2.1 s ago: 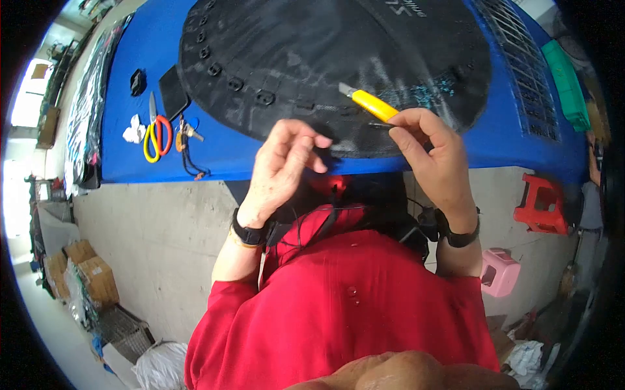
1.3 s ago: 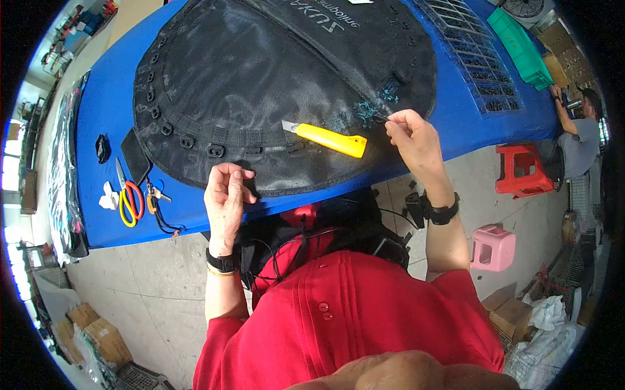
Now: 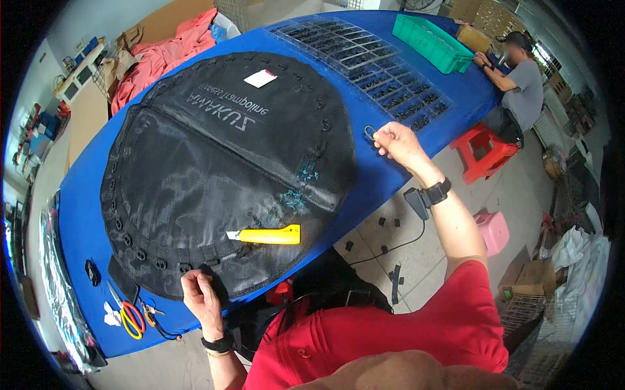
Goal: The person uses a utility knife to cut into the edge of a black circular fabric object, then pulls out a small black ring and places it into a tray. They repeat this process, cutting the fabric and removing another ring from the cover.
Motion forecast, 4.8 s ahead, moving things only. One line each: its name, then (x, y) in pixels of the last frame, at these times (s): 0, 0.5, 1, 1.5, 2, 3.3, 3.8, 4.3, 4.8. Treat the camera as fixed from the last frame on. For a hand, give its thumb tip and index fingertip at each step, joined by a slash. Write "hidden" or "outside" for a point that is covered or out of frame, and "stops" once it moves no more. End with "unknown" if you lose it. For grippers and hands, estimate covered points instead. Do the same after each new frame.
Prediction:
yellow utility knife: (265, 235) (265, 235) (265, 235) (265, 235) (265, 235) (265, 235) (265, 235) (262, 234) (284, 218)
small black plastic ring: (371, 134) (395, 97) (393, 77) hidden hidden hidden hidden hidden hidden
left hand: (198, 274)/(200, 274) (200, 276)/(201, 276) (203, 280)/(201, 279) (207, 283)/(201, 282) (206, 286)/(201, 283) (201, 283)/(200, 282) (184, 306)/(179, 302) (201, 281)/(188, 270) (220, 281)/(205, 268)
right hand: (372, 134)/(376, 139) (392, 93)/(394, 99) (393, 70)/(393, 74) (390, 66)/(391, 69) (395, 72)/(394, 71) (324, 210)/(317, 204) (279, 246)/(265, 225) (275, 241)/(260, 223) (296, 225)/(286, 209)

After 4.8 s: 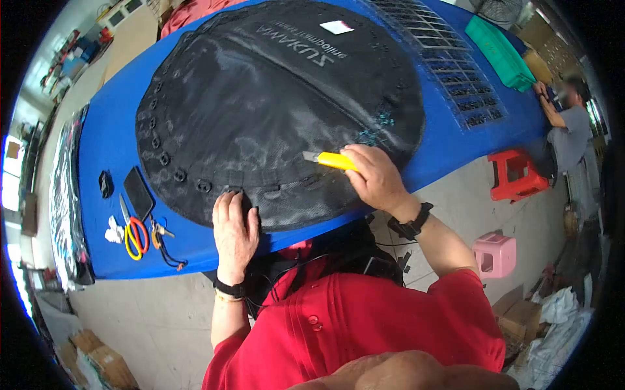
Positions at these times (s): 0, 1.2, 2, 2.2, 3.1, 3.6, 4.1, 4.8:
yellow utility knife: (339, 161) (324, 154) (303, 164) (303, 161) (276, 174) (249, 185) stops
right hand: (350, 172)/(345, 152) (329, 165)/(327, 146) (306, 175)/(307, 160) (306, 171)/(310, 159) (285, 181)/(270, 164) (260, 189)/(241, 176) (258, 190)/(240, 177) (263, 193)/(246, 178)

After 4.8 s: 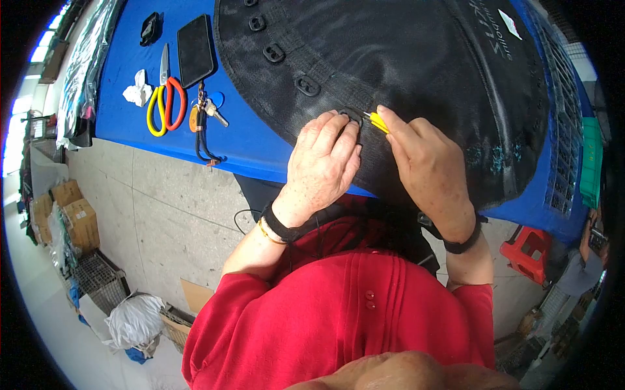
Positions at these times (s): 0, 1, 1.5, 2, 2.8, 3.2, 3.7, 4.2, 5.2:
yellow utility knife: (380, 123) (392, 137) (388, 125) (375, 119) (382, 126) (391, 136) (443, 144) stops
left hand: (355, 149)/(359, 124) (356, 149)/(359, 124) (355, 150)/(358, 125) (356, 150)/(359, 125) (355, 149)/(359, 125) (355, 149)/(359, 126) (302, 234)/(307, 237) outside (320, 160)/(326, 154)
right hand: (392, 140)/(385, 110) (404, 152)/(398, 125) (402, 142)/(393, 114) (391, 135)/(380, 106) (398, 139)/(390, 113) (406, 150)/(399, 125) (440, 157)/(441, 132) stops

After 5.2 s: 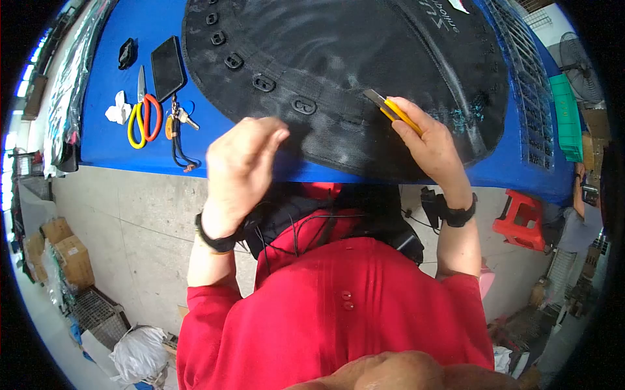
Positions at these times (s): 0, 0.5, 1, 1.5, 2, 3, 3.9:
yellow utility knife: (397, 113) (369, 103) (327, 97) (324, 97) (320, 99) (338, 108) (328, 99)
left hand: (275, 135)/(279, 128) (309, 128)/(312, 104) (306, 129)/(310, 106) stops
right hand: (396, 124)/(394, 100) (374, 115)/(366, 87) (341, 109)/(326, 86) (339, 108)/(323, 85) (340, 109)/(322, 87) (356, 119)/(340, 98) (344, 110)/(328, 89)

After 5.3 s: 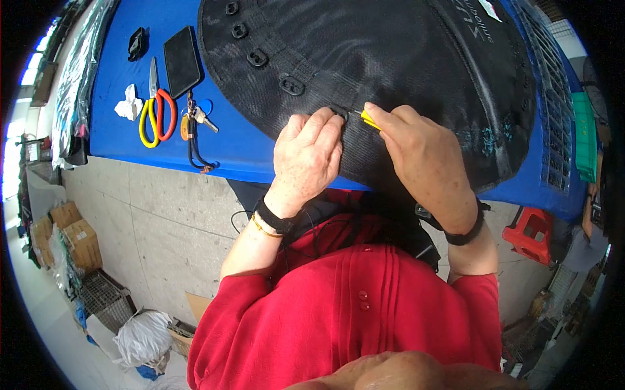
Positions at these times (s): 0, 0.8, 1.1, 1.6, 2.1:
yellow utility knife: (371, 121) (377, 127) (379, 128) (369, 115) (359, 110)
right hand: (384, 131)/(372, 109) (391, 139)/(379, 114) (392, 138)/(381, 117) (384, 129)/(370, 105) (377, 123)/(360, 100)

